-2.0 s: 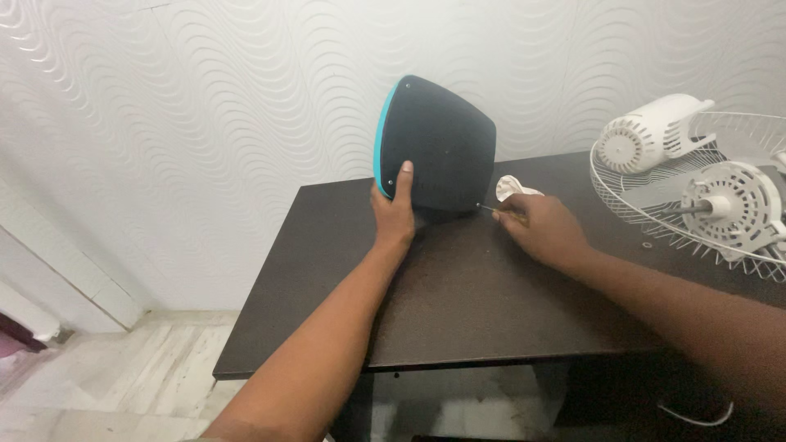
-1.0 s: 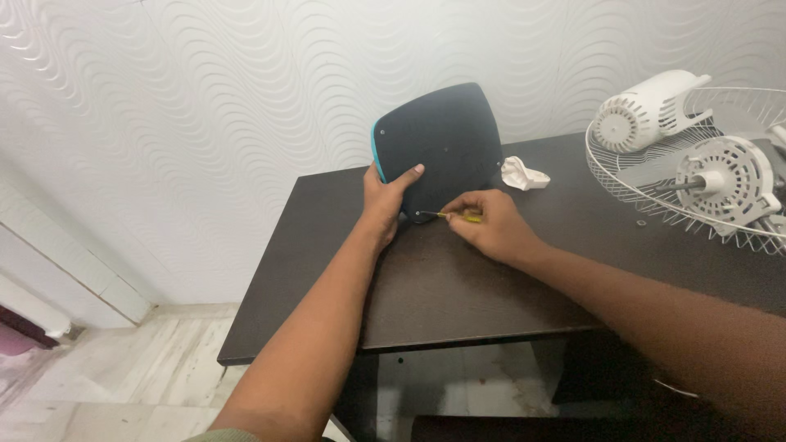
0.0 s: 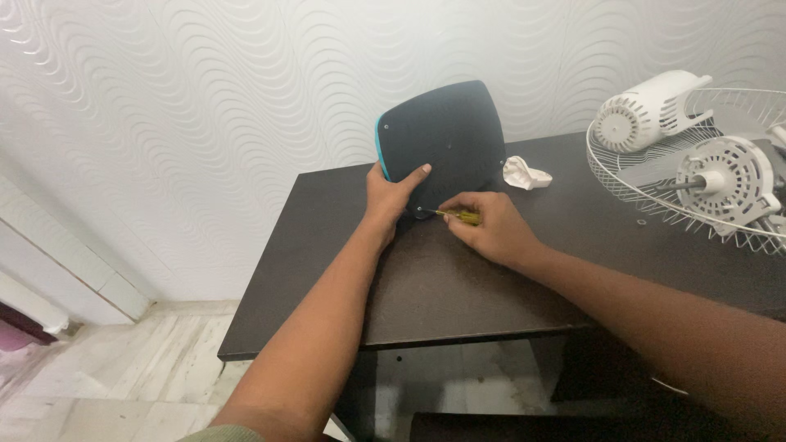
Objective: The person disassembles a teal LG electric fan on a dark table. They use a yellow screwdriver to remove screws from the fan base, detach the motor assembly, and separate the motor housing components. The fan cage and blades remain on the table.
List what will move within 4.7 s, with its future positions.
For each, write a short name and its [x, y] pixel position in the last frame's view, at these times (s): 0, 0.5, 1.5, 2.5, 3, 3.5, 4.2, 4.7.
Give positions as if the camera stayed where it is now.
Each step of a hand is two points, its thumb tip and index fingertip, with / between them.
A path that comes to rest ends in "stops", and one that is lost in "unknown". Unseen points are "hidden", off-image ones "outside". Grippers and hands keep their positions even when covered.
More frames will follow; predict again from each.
teal fan base with stand: [441, 147] [439, 149] [430, 129] [426, 157] [418, 179] [408, 173] [402, 185] [402, 185]
yellow screwdriver: [457, 215] [430, 214] [512, 212] [529, 215] [531, 210] [559, 224] stops
white plastic neck joint: [526, 174] [526, 174] [526, 174] [526, 174] [526, 174] [526, 174] [520, 179] [506, 172]
left hand: [427, 169]/[409, 161] [426, 167]/[408, 156] [428, 167]/[404, 144] [405, 200]/[430, 170] [456, 254]/[431, 193] [484, 199]/[460, 175] [512, 197]/[513, 168] [496, 190]/[495, 163]
right hand: [447, 219]/[443, 210] [441, 232]/[436, 217] [517, 219]/[522, 211] [528, 221]/[531, 206] [528, 218]/[534, 202] [579, 184]/[584, 166] [713, 222]/[749, 137] [724, 222]/[761, 143]

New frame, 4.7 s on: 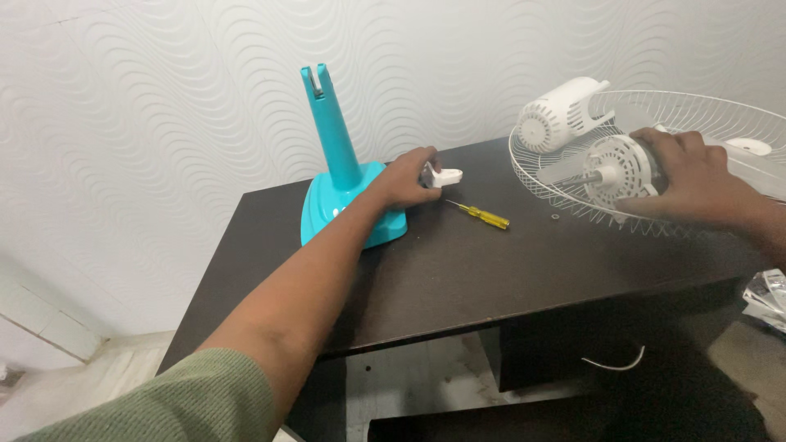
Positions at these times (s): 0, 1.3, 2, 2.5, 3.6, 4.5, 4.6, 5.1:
white plastic neck joint: [441, 177] [436, 180] [411, 156] [464, 170] [441, 182] [441, 189] [445, 175] [588, 161]
fan motor assembly: [634, 171] [706, 101] [619, 109] [644, 128] [457, 138] [399, 143] [398, 143] [415, 152]
white oscillation pin with black cover: hidden hidden hidden hidden [479, 82] [410, 91] [408, 91] [432, 106]
left hand: [436, 194]/[435, 170] [434, 193]/[439, 157] [408, 151]/[409, 148] [459, 165]/[446, 161] [432, 148]/[431, 140] [358, 145]/[406, 131] [357, 147]/[405, 132] [377, 151]/[416, 141]
right hand: [624, 211]/[646, 144] [697, 106]/[696, 110] [619, 108]/[630, 81] [624, 161]/[668, 101] [450, 180]/[447, 105] [444, 206]/[443, 181] [449, 190]/[452, 169] [591, 181]/[591, 157]

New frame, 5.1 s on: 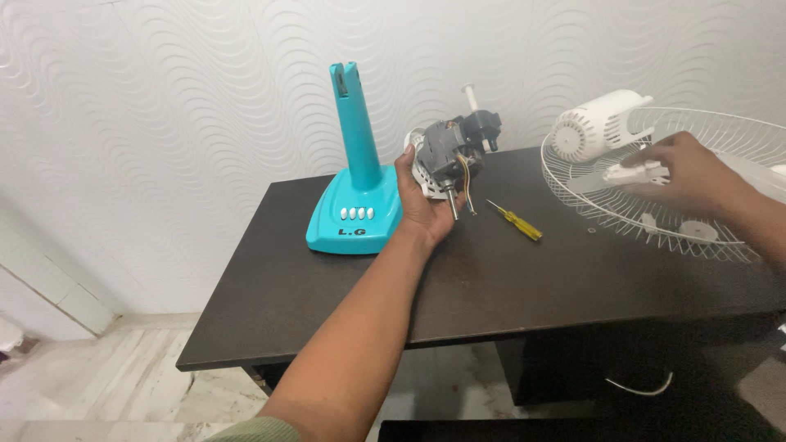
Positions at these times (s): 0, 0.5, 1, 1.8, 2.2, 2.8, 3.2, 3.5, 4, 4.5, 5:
white plastic neck joint: [635, 173] [618, 165] stops
fan motor assembly: [450, 151] [452, 155] [456, 158] [463, 166] [467, 154] [470, 153] [469, 158] [476, 166] [474, 164] [477, 160] [469, 169]
round white plastic gear: [698, 230] [698, 229] [608, 167] [555, 157] [548, 164] [539, 107] [548, 116] [540, 145] [550, 156] [550, 162] [539, 168]
white oscillation pin with black cover: [473, 103] [479, 111] [486, 120] [496, 131] [491, 106] [501, 111] [507, 124] [518, 139] [510, 132] [519, 133] [507, 154]
left hand: [408, 147]/[448, 139] [416, 152]/[451, 146] [423, 155]/[455, 153] [415, 150]/[475, 147] [416, 149]/[475, 149] [429, 148]/[471, 148] [432, 151]/[468, 144] [442, 150]/[472, 151] [433, 152]/[470, 153] [433, 148]/[470, 155] [415, 146]/[475, 155]
right hand: [629, 194]/[630, 168] [687, 242]/[702, 229] [619, 171]/[624, 166] [568, 154]/[553, 153] [558, 161]/[546, 160] [551, 106]/[544, 115] [564, 112]/[548, 118] [554, 140]/[541, 144] [564, 149]/[543, 149] [561, 154]/[545, 151] [548, 163]/[533, 164]

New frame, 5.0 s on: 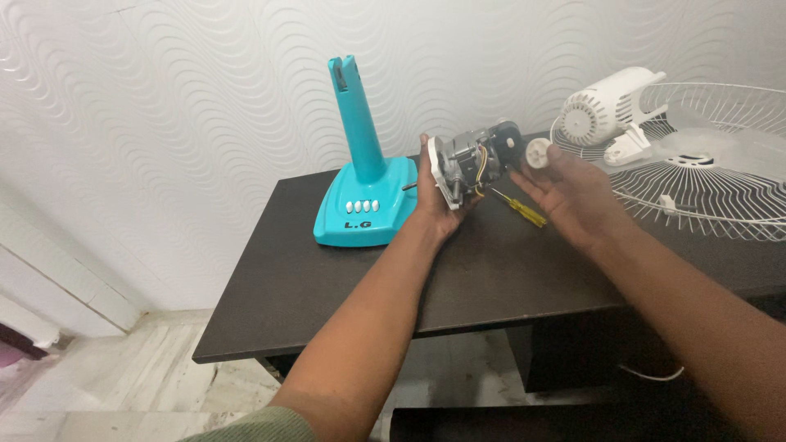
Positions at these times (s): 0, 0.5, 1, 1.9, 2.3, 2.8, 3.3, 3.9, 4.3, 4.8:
fan motor assembly: [472, 157] [479, 152] [472, 149] [445, 142] [454, 144] [459, 146] [460, 148] [466, 150] [458, 178] [452, 212]
round white plastic gear: [538, 152] [532, 158] [542, 157] [500, 221] [493, 212] [505, 127] [501, 129] [506, 135] [506, 169] [494, 193]
white oscillation pin with black cover: [508, 138] [498, 159] [487, 179] stops
left hand: [416, 137]/[478, 143] [438, 143]/[473, 147] [431, 142]/[465, 153] [410, 147]/[446, 146] [416, 147]/[452, 148] [424, 143]/[463, 149] [424, 144]/[466, 153] [434, 139]/[473, 152] [410, 162]/[456, 189] [409, 191]/[444, 232]
right hand: [551, 147]/[536, 149] [544, 151]/[531, 157] [550, 154]/[541, 154] [496, 208]/[500, 216] [492, 197]/[498, 214] [501, 142]/[506, 115] [500, 145]/[503, 126] [501, 160]/[499, 136] [495, 202]/[489, 149] [490, 225]/[481, 188]

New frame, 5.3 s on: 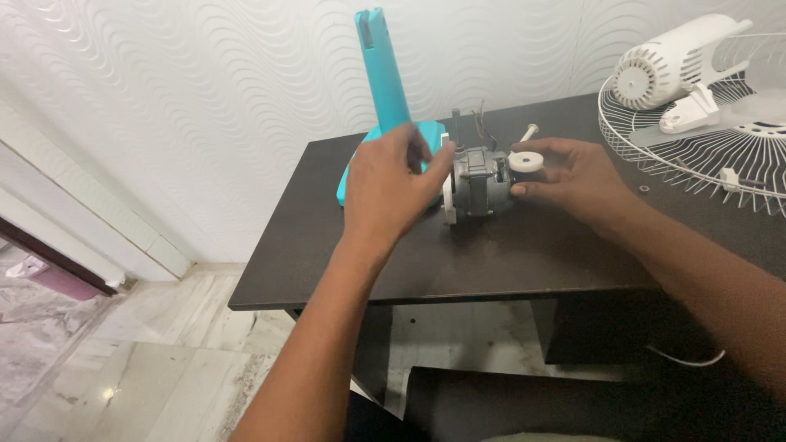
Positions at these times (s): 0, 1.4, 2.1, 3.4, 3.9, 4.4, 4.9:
fan motor assembly: [478, 179] [482, 186] [498, 177] stops
left hand: [444, 159]/[414, 164] [480, 211]/[456, 154] [495, 202]/[475, 135] stops
right hand: [520, 193]/[516, 153] [548, 158]/[551, 150] [563, 150]/[556, 136] [549, 159]/[543, 153] [543, 169]/[546, 163] stops

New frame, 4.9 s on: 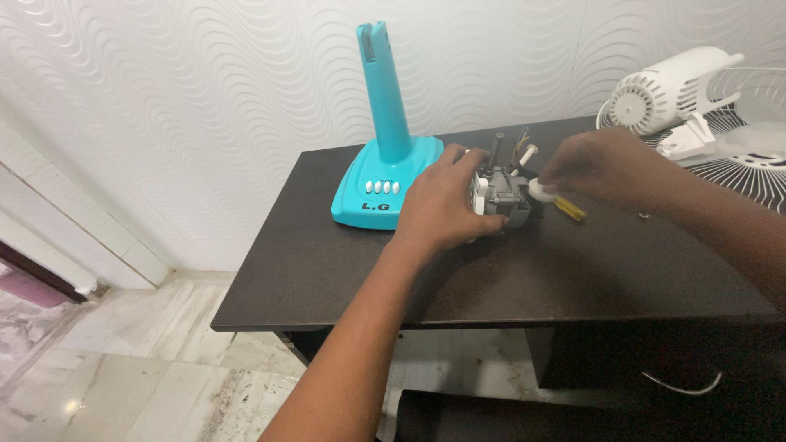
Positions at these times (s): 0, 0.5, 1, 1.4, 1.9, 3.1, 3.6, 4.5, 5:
fan motor assembly: [502, 196] [504, 197] [505, 195] [503, 197] [507, 194] [515, 188] [510, 177] stops
left hand: [498, 227]/[481, 158] [499, 223]/[484, 156] [501, 223]/[485, 151] [504, 223]/[492, 143] [534, 218]/[488, 153] [531, 192]/[531, 173] [563, 207]/[522, 173] [561, 207]/[525, 182] [562, 206]/[522, 183]
right hand: [551, 188]/[546, 182] [565, 189]/[562, 168] [569, 189]/[565, 186] [561, 198]/[565, 195] [555, 195]/[557, 190] [549, 187]/[552, 190] [549, 199]/[544, 187] [552, 200]/[546, 191] [561, 195]/[560, 181]

